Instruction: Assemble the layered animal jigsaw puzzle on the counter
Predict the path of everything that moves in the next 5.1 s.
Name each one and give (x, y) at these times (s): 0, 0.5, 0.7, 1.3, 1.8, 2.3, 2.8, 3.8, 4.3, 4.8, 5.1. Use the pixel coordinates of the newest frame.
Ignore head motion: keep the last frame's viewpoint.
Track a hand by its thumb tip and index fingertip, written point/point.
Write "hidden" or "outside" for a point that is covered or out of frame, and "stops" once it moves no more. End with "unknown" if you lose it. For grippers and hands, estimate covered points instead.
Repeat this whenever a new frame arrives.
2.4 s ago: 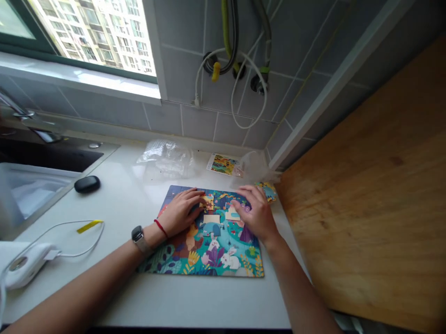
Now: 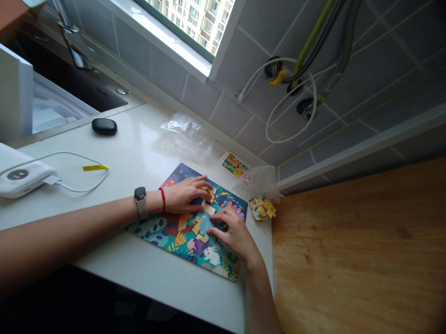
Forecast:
yellow patterned puzzle piece: (208, 195) (208, 195) (208, 195) (208, 195) (208, 195) (208, 195) (207, 192) (201, 184) (197, 180) stops
left hand: (201, 208)/(210, 204) (201, 208)/(208, 203) (202, 208)/(206, 203) (201, 208)/(205, 203) (202, 208)/(206, 202) (202, 208)/(206, 202) (204, 204)/(206, 199) (204, 192)/(200, 190) (201, 226)/(209, 206) stops
right hand: (206, 228)/(207, 218) (209, 223)/(207, 211) (206, 228)/(204, 216) (202, 231)/(200, 223) (213, 215)/(211, 212) (198, 236)/(209, 234) (206, 230)/(210, 231) (227, 220)/(228, 206) (220, 221)/(220, 211) stops

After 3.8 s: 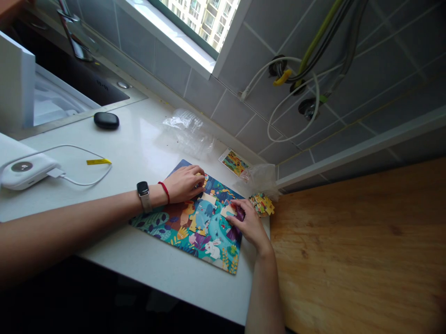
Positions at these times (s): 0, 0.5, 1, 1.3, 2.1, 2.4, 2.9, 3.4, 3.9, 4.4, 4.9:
cream and teal puzzle piece: (228, 212) (220, 212) (221, 213) (219, 212) (221, 211) (221, 212) (220, 211) (219, 211) (220, 215) (219, 218) (217, 218)
left hand: (205, 188)/(201, 187) (202, 222)/(210, 202) (203, 221)/(211, 201) (202, 221)/(211, 201) (203, 221)/(211, 201) (203, 220)/(210, 201) (205, 213)/(211, 197) stops
right hand: (227, 216)/(229, 202) (220, 217)/(221, 207) (219, 218)/(216, 208) (219, 218)/(219, 207) (219, 217)/(224, 205) (219, 217)/(223, 198) (221, 217)/(218, 203) (212, 216)/(214, 201) (211, 223)/(212, 208) (210, 226)/(211, 214) (210, 228)/(207, 222)

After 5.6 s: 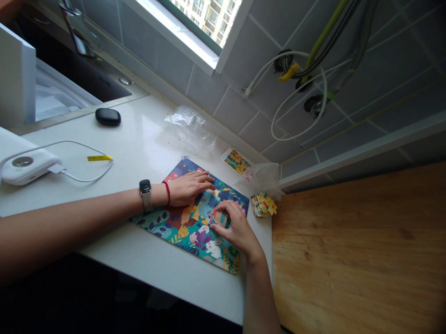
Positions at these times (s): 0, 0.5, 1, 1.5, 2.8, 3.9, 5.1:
blue elephant puzzle piece: (206, 210) (207, 208) (211, 212) (214, 216) stops
cream and teal puzzle piece: (220, 217) (222, 210) (193, 216) (193, 216) (193, 216) (197, 207) (197, 209)
left hand: (197, 191)/(213, 191) (198, 198)/(214, 191) (212, 193)/(215, 193) (201, 185)/(208, 188) (209, 187)/(210, 185) (196, 216)/(203, 200) (195, 221)/(201, 203)
right hand: (213, 224)/(215, 213) (217, 214)/(220, 204) (218, 204)/(220, 207) (203, 223)/(205, 203) (193, 229)/(202, 210) (207, 214)/(204, 206) (203, 225)/(202, 208)

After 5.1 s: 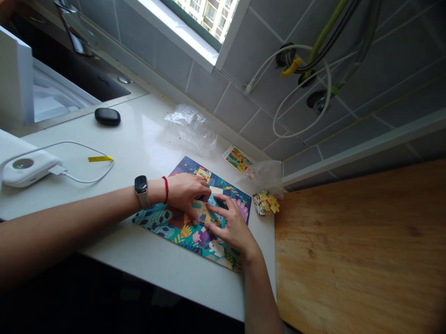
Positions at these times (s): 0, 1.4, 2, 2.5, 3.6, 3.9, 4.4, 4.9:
cream and teal puzzle piece: (199, 209) (204, 200) (203, 193) (202, 196) stops
left hand: (197, 220)/(203, 202) (199, 207)/(204, 192) (202, 199)/(206, 190) (203, 205)/(210, 194) (203, 201)/(211, 198) (202, 200)/(205, 204) (200, 199)/(203, 203) (200, 199)/(205, 192)
right hand: (206, 224)/(204, 207) (211, 222)/(222, 190) (211, 228)/(216, 195) (209, 229)/(213, 202) stops

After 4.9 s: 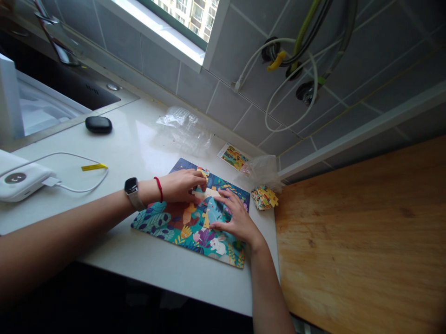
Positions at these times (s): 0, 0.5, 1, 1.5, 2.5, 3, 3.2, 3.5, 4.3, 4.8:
left hand: (198, 199)/(202, 192) (196, 188)/(199, 190) (203, 181)/(203, 184) (202, 182)/(203, 185) (204, 185)/(203, 188) (206, 184)/(205, 186) (207, 180)/(210, 170) (207, 180)/(209, 171) (204, 180)/(206, 169) (200, 179)/(207, 164)
right hand: (209, 227)/(212, 198) (216, 211)/(216, 198) (258, 191)/(255, 192) (260, 191)/(266, 190) (259, 192)/(269, 186) (257, 192)/(268, 186) (257, 191)/(267, 187) (263, 190)/(272, 188) (274, 196)/(281, 196) (262, 193)/(271, 191)

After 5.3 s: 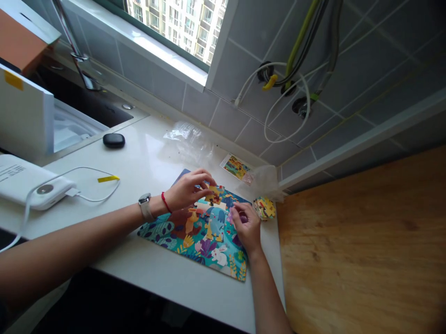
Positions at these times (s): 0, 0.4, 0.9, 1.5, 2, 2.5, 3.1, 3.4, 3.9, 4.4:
blue elephant puzzle piece: (217, 223) (213, 221) (209, 218) (203, 213) (203, 211) (204, 210) (203, 212) (206, 216) (208, 221) (206, 212)
yellow patterned puzzle piece: (213, 195) (223, 216) (234, 212) (226, 203) (226, 203) (225, 203) (229, 201) (226, 200) (225, 199) (228, 202)
left hand: (213, 189)/(214, 188) (217, 218)/(223, 208) (201, 207)/(210, 201) (199, 198)/(206, 195) (198, 223)/(219, 191) (201, 219)/(217, 193) (203, 212)/(211, 202) (207, 221)/(217, 204) (209, 226)/(220, 209) (208, 207)/(211, 198)
right hand: (236, 208)/(234, 204) (230, 209)/(230, 201) (241, 203)/(242, 206) (239, 205)/(238, 207) (237, 207)/(234, 208) (227, 213)/(227, 204) (229, 207)/(229, 205) (230, 206)/(228, 205) (229, 208)/(225, 205) (231, 211)/(228, 208)

